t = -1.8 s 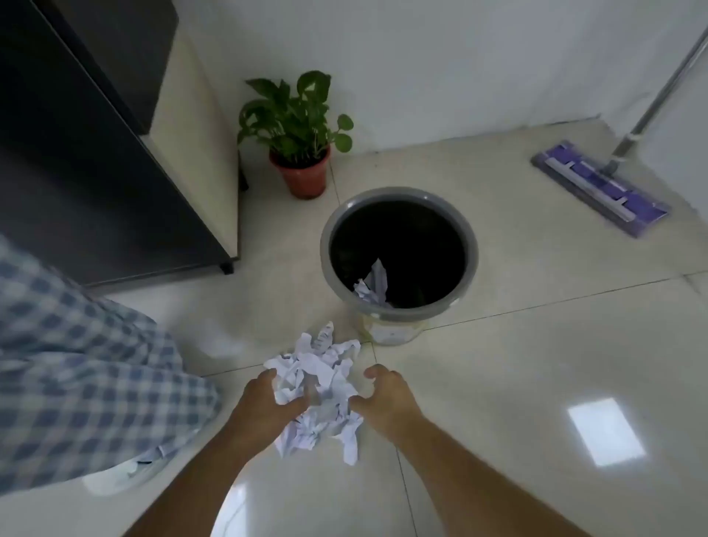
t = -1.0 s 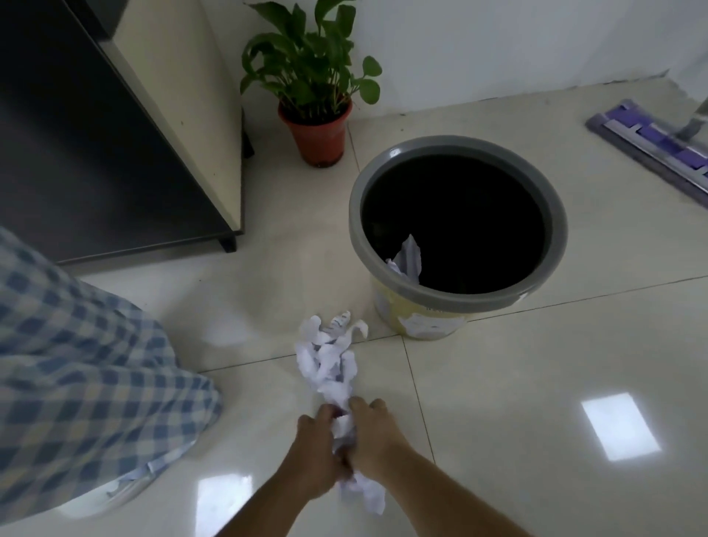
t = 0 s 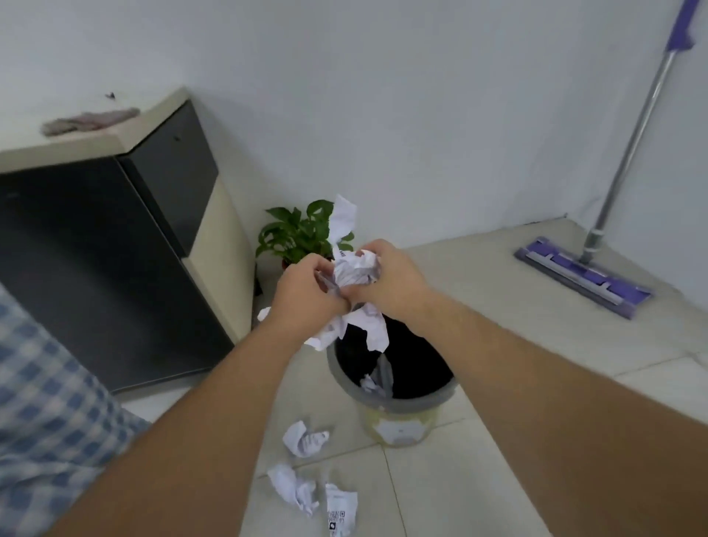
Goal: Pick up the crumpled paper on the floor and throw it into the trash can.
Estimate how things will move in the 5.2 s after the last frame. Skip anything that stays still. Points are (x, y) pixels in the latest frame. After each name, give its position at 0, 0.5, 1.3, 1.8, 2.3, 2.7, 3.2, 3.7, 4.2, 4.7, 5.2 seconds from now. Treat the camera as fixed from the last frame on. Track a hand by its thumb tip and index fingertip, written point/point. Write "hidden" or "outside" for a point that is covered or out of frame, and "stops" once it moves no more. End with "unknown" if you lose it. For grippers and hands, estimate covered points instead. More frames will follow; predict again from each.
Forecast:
bunch of crumpled white paper: (352, 277) (405, 287) (403, 378) stops
crumpled paper scrap with printed text: (305, 440) (305, 440) (305, 440) (312, 436) (288, 507) (274, 430) (320, 254) (406, 254) hidden hidden hidden
small crumpled paper ball: (292, 487) (292, 487) (292, 487) (292, 487) (292, 487) (292, 487) (292, 487) (292, 487) (292, 487) (292, 487) (294, 409)
paper scrap with black code print: (341, 510) (341, 510) (341, 510) (345, 515) outside (341, 443) (374, 268) (436, 270) hidden hidden hidden
long white paper scrap: hidden hidden outside outside (340, 534) (335, 483) (370, 302) (434, 303) hidden hidden hidden
left hand: (352, 300)/(339, 276) (404, 319)/(389, 284) (310, 476)/(302, 414) (296, 530)/(325, 450) (272, 515)/(280, 515) (258, 435)/(266, 437) (295, 266)/(305, 263) (375, 263)/(380, 262) (361, 335)/(361, 306) outside/(235, 503) outside
right hand: (341, 291)/(357, 261) (396, 309)/(410, 269) (331, 525)/(337, 474) outside/(338, 534) outside (334, 449)/(330, 445) (368, 266)/(368, 258) (430, 270)/(430, 256) (399, 343)/(402, 303) (296, 508)/(300, 464) (335, 522)/(339, 484)

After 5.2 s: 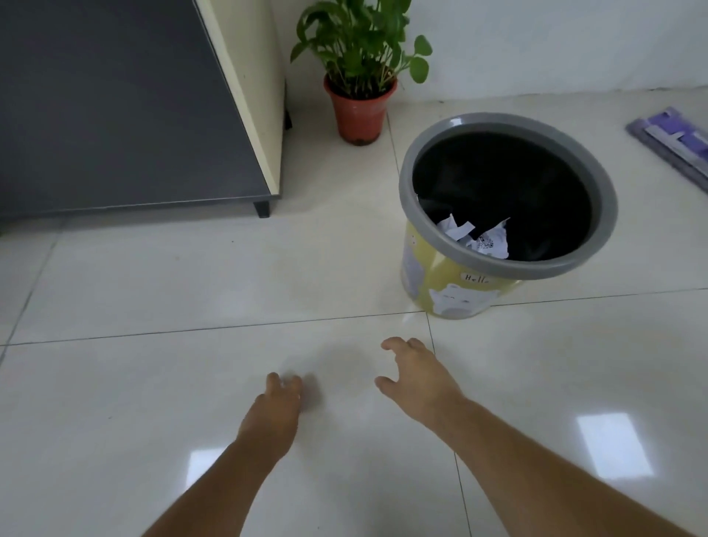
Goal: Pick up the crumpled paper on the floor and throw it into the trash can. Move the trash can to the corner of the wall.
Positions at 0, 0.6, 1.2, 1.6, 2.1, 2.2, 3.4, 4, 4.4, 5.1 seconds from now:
yellow trash can with gray rim: (503, 213) (503, 213) (503, 213) (503, 213) (506, 206) (521, 183) hidden hidden hidden hidden
small crumpled paper ball: (320, 306) (391, 76) (577, 168) hidden hidden hidden hidden hidden hidden hidden
left hand: (290, 401)/(293, 386) (398, 90)/(382, 76) (591, 114)/(558, 17) (425, 157)/(382, 136) (414, 182)/(404, 189) (419, 167)/(408, 174) unknown
right hand: (378, 378)/(383, 343) (445, 163)/(450, 141) (672, 87)/(682, 61) (638, 161)/(672, 137) (595, 216)/(592, 206) (619, 196)/(614, 187) unknown

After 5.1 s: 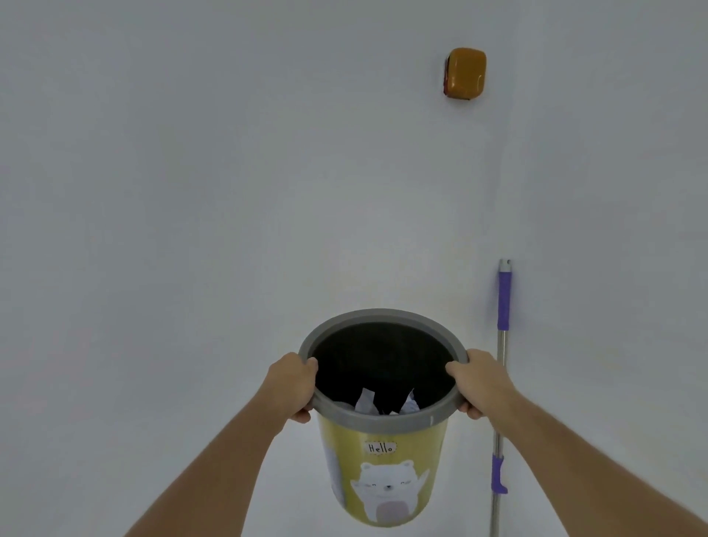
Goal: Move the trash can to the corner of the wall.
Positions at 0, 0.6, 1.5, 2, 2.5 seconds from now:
yellow trash can with gray rim: (384, 410) (389, 439) outside outside outside
left hand: (309, 358)/(314, 375) (327, 411)/(326, 422) outside outside outside
right hand: (449, 366)/(450, 369) (445, 416)/(446, 420) outside outside outside

